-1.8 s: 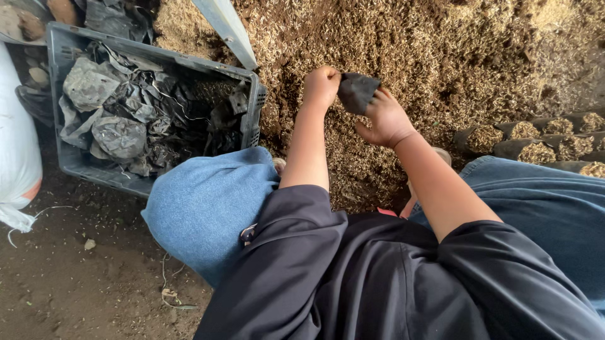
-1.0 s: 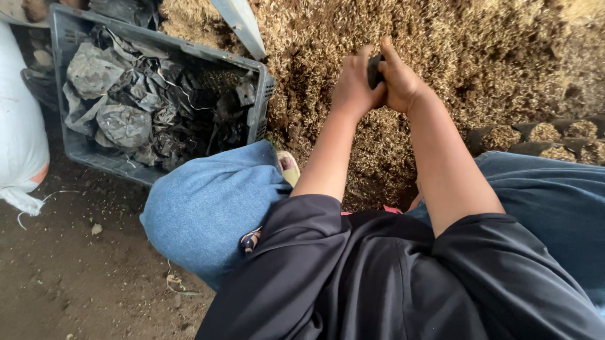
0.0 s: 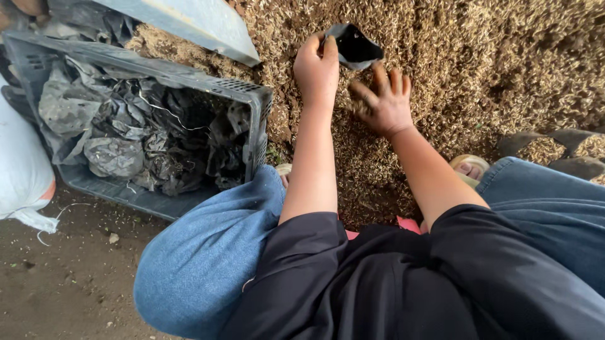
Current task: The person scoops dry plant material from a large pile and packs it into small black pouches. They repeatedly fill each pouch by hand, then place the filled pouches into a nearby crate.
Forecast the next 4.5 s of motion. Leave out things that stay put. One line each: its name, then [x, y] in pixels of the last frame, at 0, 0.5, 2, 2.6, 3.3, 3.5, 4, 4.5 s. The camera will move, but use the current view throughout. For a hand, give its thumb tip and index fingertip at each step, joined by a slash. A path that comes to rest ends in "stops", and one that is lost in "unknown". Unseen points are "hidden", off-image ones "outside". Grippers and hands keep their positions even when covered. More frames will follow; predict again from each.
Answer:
small black plastic planting pouch: [354, 47] [371, 79] [382, 87] [381, 80] [378, 79] [378, 75] [379, 77] [388, 73]
left hand: [331, 42]/[330, 40] [352, 63]/[350, 58] [359, 62]/[360, 57] [375, 74]/[369, 67] [362, 68]/[358, 64] [360, 66]/[356, 63] [369, 72]/[360, 63] [372, 61]/[359, 67]
right hand: [357, 107]/[353, 81] [379, 46]/[390, 28] [398, 92]/[393, 79] [403, 48]/outside [387, 69]/[399, 49] [396, 78]/[393, 64] [370, 45]/outside [411, 33]/[400, 25]

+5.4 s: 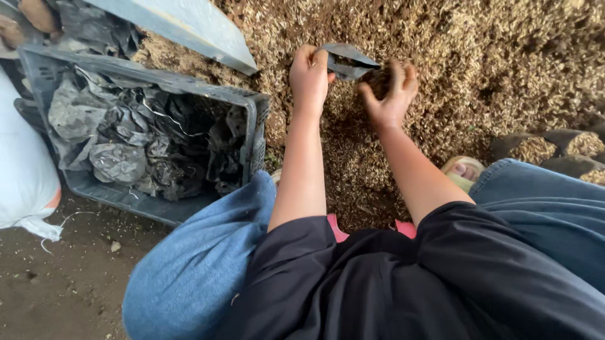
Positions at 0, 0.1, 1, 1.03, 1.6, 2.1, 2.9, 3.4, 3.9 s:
small black plastic planting pouch: [350, 62] [349, 64] [376, 81] [376, 80] [365, 83] [352, 36] [371, 84] [365, 78] [365, 87]
left hand: [323, 53]/[323, 58] [322, 58]/[322, 64] [361, 63]/[358, 63] [361, 62]/[358, 63] [357, 79]/[350, 90] [326, 45]/[324, 42] [355, 79]/[351, 85] [349, 65]/[344, 65] [351, 80]/[344, 82]
right hand: [363, 88]/[392, 66] [346, 98]/[363, 71] [383, 50]/[372, 68] [383, 48]/[372, 68] [379, 76]/[384, 67] [342, 92]/[349, 67] [416, 30]/[416, 27] [381, 76]/[385, 56] [377, 77]/[386, 62]

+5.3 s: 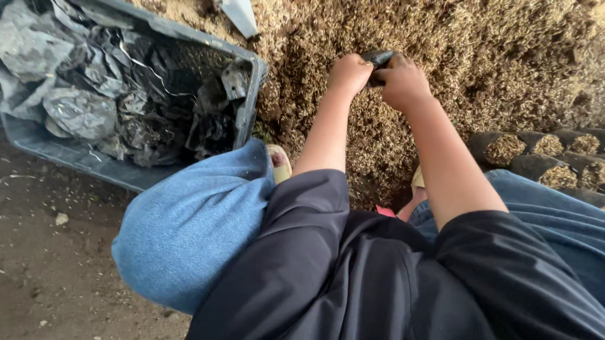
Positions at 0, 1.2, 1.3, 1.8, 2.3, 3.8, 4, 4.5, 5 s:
left hand: [371, 68]/[369, 74] [368, 81]/[365, 83] [369, 83]/[366, 87] [366, 65]/[363, 72] [355, 68]/[344, 68] [360, 56]/[352, 60] [358, 60]/[351, 60] [354, 59]/[350, 62] [361, 63]/[346, 78]
right hand: [394, 86]/[380, 76] [372, 108]/[373, 86] [374, 110]/[376, 88] [374, 92]/[376, 79] [393, 63]/[385, 57] [394, 46]/[393, 39] [372, 77]/[385, 65] [429, 47]/[449, 25] [409, 45]/[417, 40]

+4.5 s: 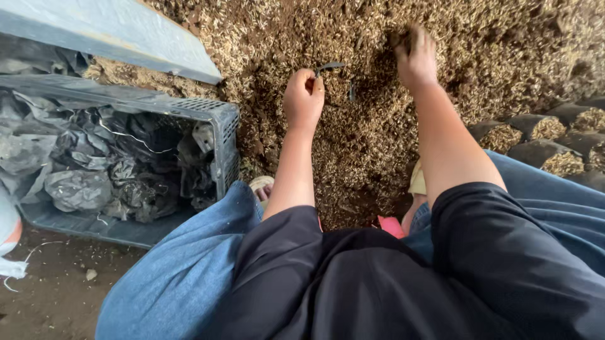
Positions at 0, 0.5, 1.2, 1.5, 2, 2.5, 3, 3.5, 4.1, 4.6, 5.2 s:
small black plastic planting pouch: [335, 83] [335, 83] [330, 83] [327, 86] [333, 85] [331, 84] [330, 83] [332, 88] [330, 88] [325, 92] [326, 91]
left hand: [319, 80]/[315, 83] [326, 84]/[314, 100] [322, 98]/[319, 107] [319, 98]/[317, 105] [323, 89]/[317, 106] [328, 95]/[321, 110] [323, 96]/[325, 103] [323, 94]/[325, 105] [326, 93]/[321, 104] [312, 88]/[309, 82] [311, 88]/[307, 87]
right hand: [396, 48]/[413, 21] [370, 56]/[377, 50] [348, 112]/[330, 86] [340, 93]/[328, 88] [358, 50]/[373, 26] [373, 34]/[366, 47] [349, 102]/[330, 84] [356, 83]/[335, 73] [338, 88]/[352, 81] [356, 58]/[345, 49] [360, 83]/[359, 79]

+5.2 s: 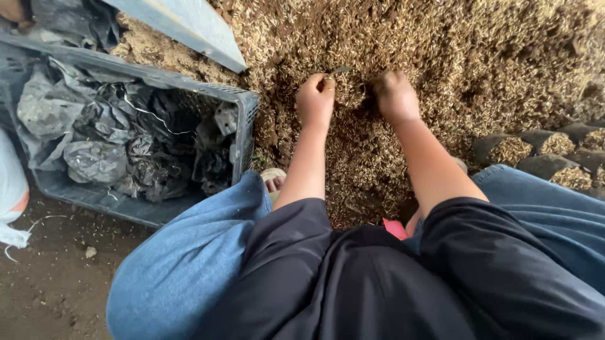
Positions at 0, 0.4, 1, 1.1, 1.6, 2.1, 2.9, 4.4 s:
left hand: [333, 84]/[328, 83] [338, 85]/[327, 88] [337, 96]/[335, 101] [338, 96]/[335, 100] [342, 76]/[336, 68] [337, 81]/[328, 89] [341, 93]/[337, 110] [314, 77]/[318, 79]
right hand: [380, 84]/[379, 80] [365, 52]/[358, 51] [363, 115]/[347, 83] [366, 116]/[348, 87] [355, 73]/[361, 63] [355, 82]/[363, 73] [382, 106]/[376, 93] [343, 105]/[331, 64]

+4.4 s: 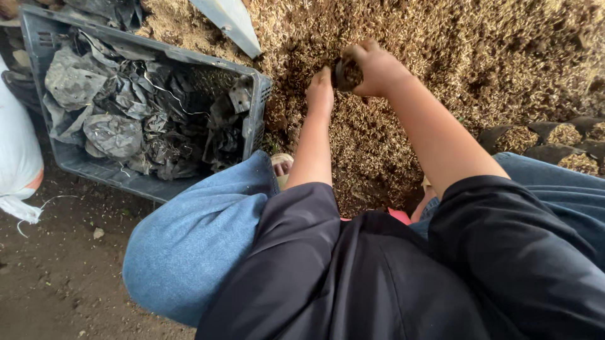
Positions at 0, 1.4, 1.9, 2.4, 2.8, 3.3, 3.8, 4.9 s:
small black plastic planting pouch: [349, 75] outside hidden hidden hidden hidden hidden hidden
left hand: [325, 67]/[329, 71] outside outside [449, 5]/[442, 21] [374, 55]/[371, 55] [325, 78]/[289, 76] [327, 84]/[303, 79] [335, 94]/[308, 77]
right hand: [354, 94]/[344, 54] outside unknown

